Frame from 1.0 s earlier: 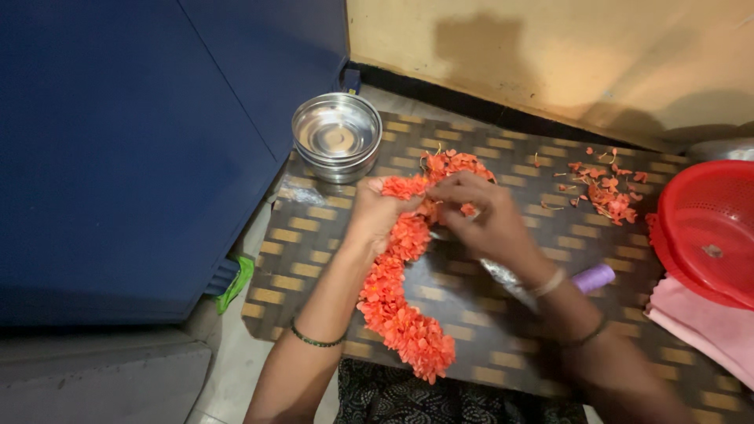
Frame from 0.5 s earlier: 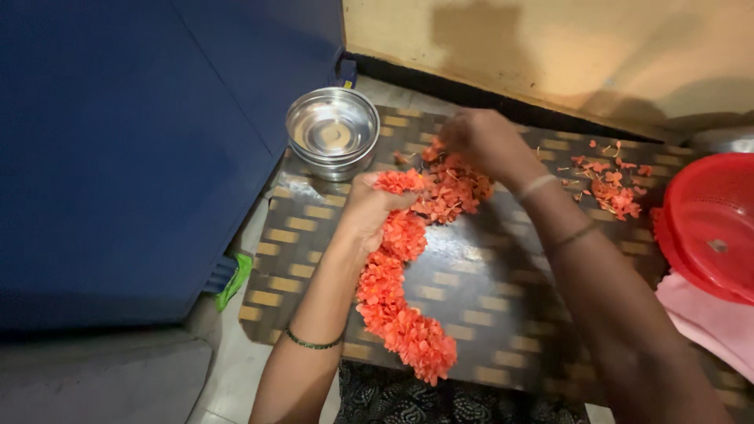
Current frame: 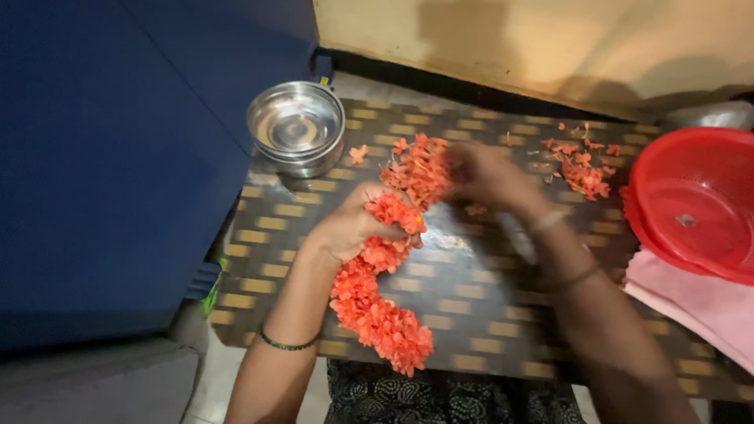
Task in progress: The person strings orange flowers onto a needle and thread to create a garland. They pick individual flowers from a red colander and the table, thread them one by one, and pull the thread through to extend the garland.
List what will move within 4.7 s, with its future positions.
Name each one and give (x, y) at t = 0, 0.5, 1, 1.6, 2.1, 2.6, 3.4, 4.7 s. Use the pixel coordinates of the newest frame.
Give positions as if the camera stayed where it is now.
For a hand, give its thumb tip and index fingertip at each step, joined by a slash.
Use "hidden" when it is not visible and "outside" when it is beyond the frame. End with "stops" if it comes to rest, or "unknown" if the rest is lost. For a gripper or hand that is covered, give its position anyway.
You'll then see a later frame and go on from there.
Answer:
single orange flower with stem: (475, 210) (477, 221) (488, 201) (471, 166) hidden hidden hidden hidden
left hand: (404, 240)/(414, 220) (414, 219)/(424, 198) (412, 213)/(420, 192) (406, 198)/(410, 181) (406, 194)/(408, 180) (397, 197)/(401, 176) (399, 189)/(402, 169) (395, 200)/(399, 174)
right hand: (447, 197)/(448, 157) (482, 215)/(475, 209) (490, 203)/(485, 194) (476, 177)/(480, 173) (424, 203)/(418, 192) (470, 172)/(453, 153) (467, 152)/(464, 145) (477, 154)/(455, 147)

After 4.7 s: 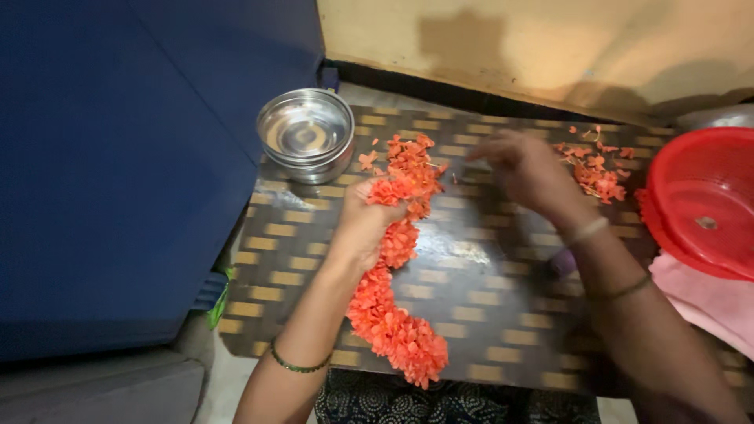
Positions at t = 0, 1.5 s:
right hand: (489, 163)/(467, 155) (449, 155)/(455, 150)

